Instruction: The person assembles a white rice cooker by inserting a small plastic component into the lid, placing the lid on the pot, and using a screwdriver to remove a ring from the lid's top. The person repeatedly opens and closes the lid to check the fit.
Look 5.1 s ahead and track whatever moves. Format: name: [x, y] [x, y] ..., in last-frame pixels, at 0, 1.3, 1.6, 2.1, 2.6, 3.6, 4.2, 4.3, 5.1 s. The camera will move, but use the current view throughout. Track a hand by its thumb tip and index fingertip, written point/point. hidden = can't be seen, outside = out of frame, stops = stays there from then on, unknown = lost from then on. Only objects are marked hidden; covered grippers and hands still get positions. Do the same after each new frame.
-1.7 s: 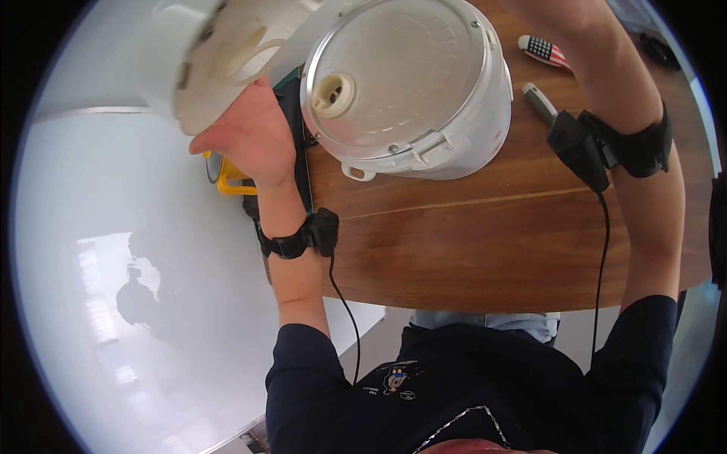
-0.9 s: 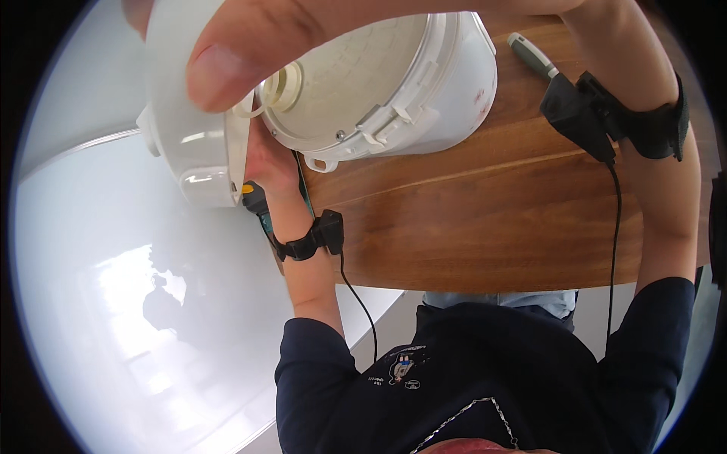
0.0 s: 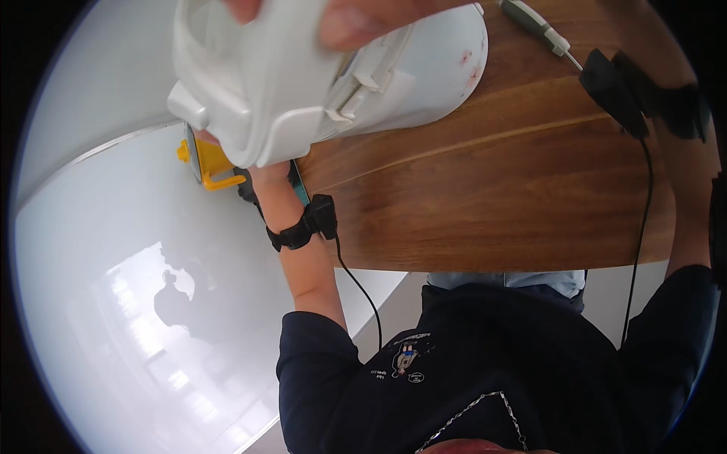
white rice cooker lid: [267, 79] [267, 64] [248, 57] [217, 60] [227, 59] [188, 79] [213, 98] [202, 108] [211, 111]
white plastic vent ring: hidden [204, 89] [204, 89] [204, 89] [204, 89] [204, 89] [220, 86] [196, 95] [212, 77]
left hand: [237, 129]/[206, 82] [266, 157]/[207, 92] [259, 161]/[204, 91] [225, 168]/[187, 78] [204, 160]/[196, 71] [193, 131]/[188, 58] [191, 146]/[200, 58] [194, 147]/[202, 54] [213, 139]/[186, 68]
right hand: [333, 19]/outside [403, 71]/[325, 9] [428, 91]/outside outside outside outside [224, 48]/[213, 70] [207, 80]/[186, 88] [220, 79]/[189, 84]

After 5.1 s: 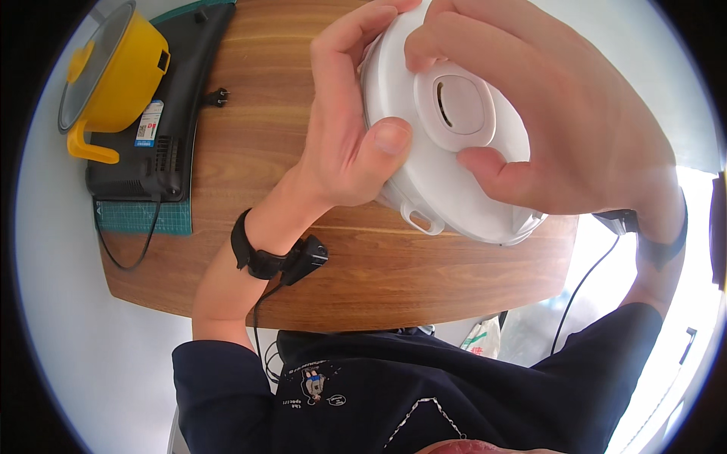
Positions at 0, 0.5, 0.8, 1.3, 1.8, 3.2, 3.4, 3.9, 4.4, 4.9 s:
white rice cooker lid: [460, 153] [441, 154] [443, 155] [444, 140] [495, 157] [488, 122] [486, 128] [486, 159] [485, 122] [485, 127]
white plastic vent ring: [457, 107] [453, 115] [460, 109] [465, 101] [442, 86] stops
gray-handled flathead screwdriver: [500, 237] [500, 237] [500, 237] [500, 237] [500, 237] hidden hidden [101, 72] [629, 110] [513, 266]
left hand: [404, 158]/[410, 17] [406, 149]/[395, 5] [413, 136]/[408, 6] [423, 125]/[404, 4] [438, 119]/[451, 32] [438, 123]/[431, 22] [432, 122]/[427, 27] [434, 126]/[444, 86] [412, 116]/[428, 18] [406, 99]/[425, 23]
right hand: [479, 139]/[444, 73] [487, 128]/[463, 82] [475, 125]/[460, 83] [481, 121]/[442, 79] [641, 119]/[639, 100] [516, 45]/outside [492, 36]/outside unknown

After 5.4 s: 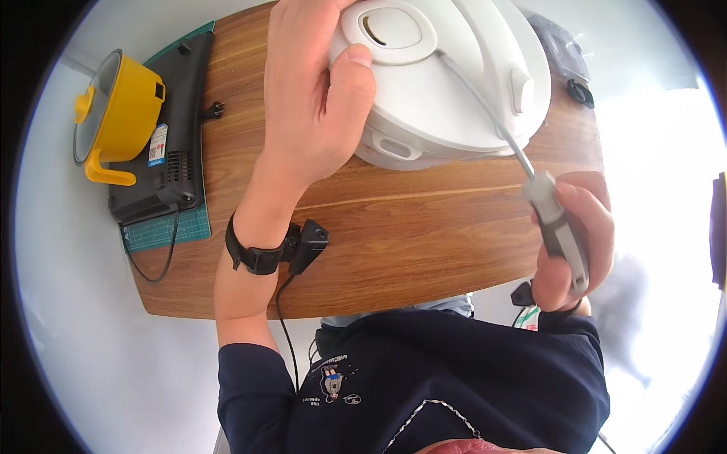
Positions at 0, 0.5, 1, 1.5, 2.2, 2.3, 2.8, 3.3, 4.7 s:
white rice cooker lid: [449, 66] [456, 76] [459, 82] [455, 84] [465, 76] [466, 75] [460, 67] [466, 62] [448, 44]
white plastic vent ring: [390, 31] [390, 31] [390, 31] [390, 31] [393, 31] [392, 31] [387, 31] [383, 29] outside
gray-handled flathead screwdriver: [534, 182] [517, 184] [516, 174] [507, 176] [523, 148] [533, 136] [537, 129] [509, 152] [485, 170]
left hand: [359, 56]/outside [356, 49]/outside [360, 48]/outside [354, 43]/outside [361, 52]/outside [368, 52]/outside [367, 52]/outside [383, 52]/[420, 1] outside
right hand: [549, 258]/[569, 183] [552, 229]/[548, 178] [541, 205]/[533, 175] [530, 214]/[522, 181] [545, 192]/[557, 135] [561, 182]/[567, 123] [574, 181]/[583, 131] [533, 196]/[556, 159] [494, 202]/[523, 171]

